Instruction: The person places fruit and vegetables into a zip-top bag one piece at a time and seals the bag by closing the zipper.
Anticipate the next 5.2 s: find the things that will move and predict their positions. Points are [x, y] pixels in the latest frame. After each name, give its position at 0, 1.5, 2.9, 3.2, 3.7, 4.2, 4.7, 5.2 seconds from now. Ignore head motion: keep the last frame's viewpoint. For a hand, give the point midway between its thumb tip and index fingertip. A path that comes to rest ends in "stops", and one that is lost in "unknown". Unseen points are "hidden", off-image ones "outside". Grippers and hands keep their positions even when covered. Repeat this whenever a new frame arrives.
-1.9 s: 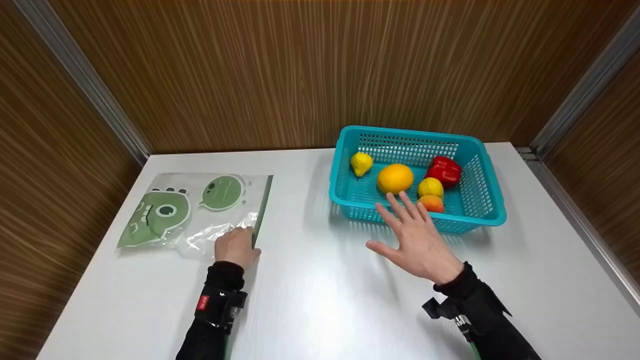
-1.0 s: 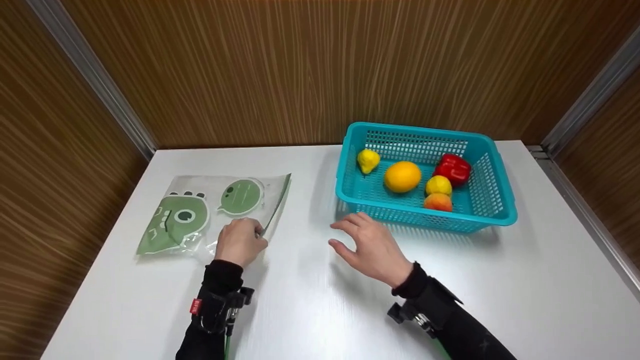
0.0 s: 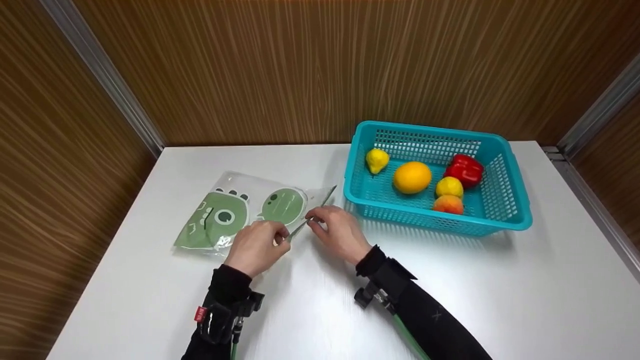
clear zip-top bag with green dinosaur print: [253, 215] [257, 220] [259, 218] [260, 218] [263, 210] [264, 203] stops
left hand: [294, 239] [306, 234] [304, 239] [304, 237] [272, 206] [273, 202] [262, 198] [272, 202]
right hand: [313, 218] [314, 218] [318, 219] [320, 221] [325, 222] [324, 223] [325, 234] [317, 226]

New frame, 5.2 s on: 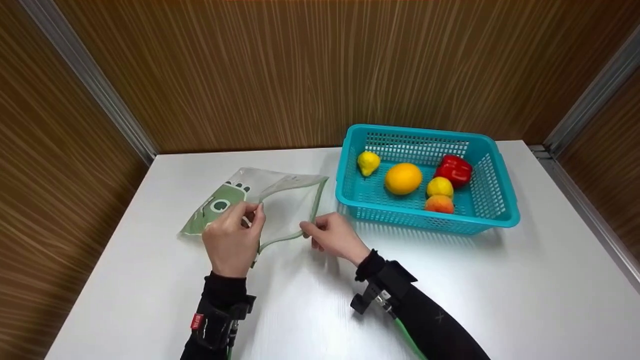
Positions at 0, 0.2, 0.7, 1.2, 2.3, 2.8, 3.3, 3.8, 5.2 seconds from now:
red-yellow peach: [439, 206] [439, 206] [439, 206] [439, 206] [426, 206] [429, 203] [438, 189] [437, 177] [345, 223]
left hand: [264, 206] [264, 206] [264, 206] [265, 206] [272, 208] [275, 209] [275, 209] [274, 208] [279, 211]
right hand: [310, 230] [315, 227] [367, 193] [430, 178] [427, 198] [429, 199] [437, 185] [435, 172] [343, 219]

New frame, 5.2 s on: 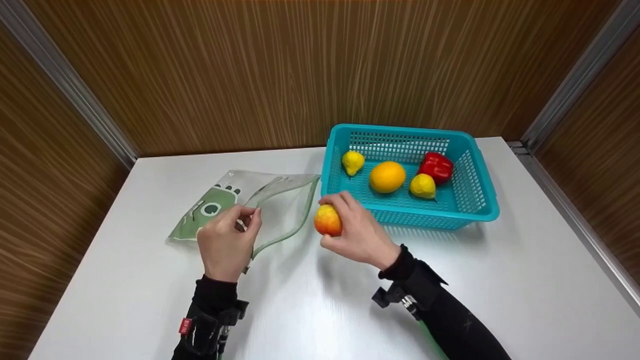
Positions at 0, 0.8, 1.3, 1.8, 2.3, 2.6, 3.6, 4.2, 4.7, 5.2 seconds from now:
red-yellow peach: [328, 220] [286, 220] [283, 222] [281, 221] [275, 217] [242, 202] stops
right hand: [327, 218] [286, 214] [285, 216] [283, 216] [283, 215] [285, 220] [338, 215] [411, 164] [419, 173] [422, 190]

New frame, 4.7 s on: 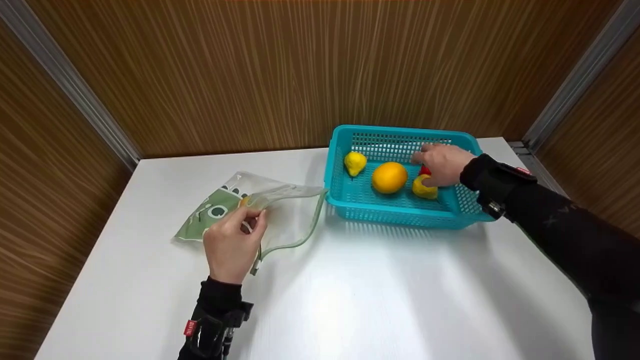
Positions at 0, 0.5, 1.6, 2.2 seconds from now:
right hand: [421, 174] [424, 190] [427, 185] unknown

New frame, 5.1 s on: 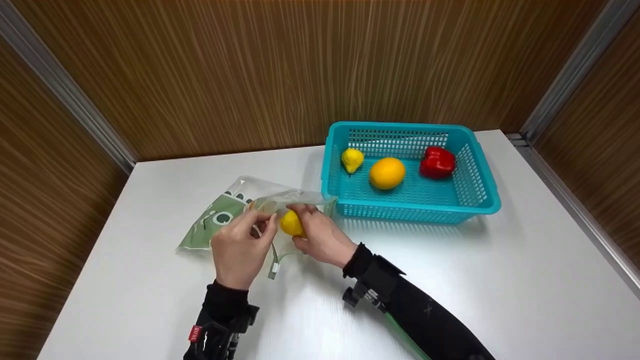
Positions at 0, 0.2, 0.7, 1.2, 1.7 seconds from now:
yellow pear: [292, 223] [283, 226] [272, 224] stops

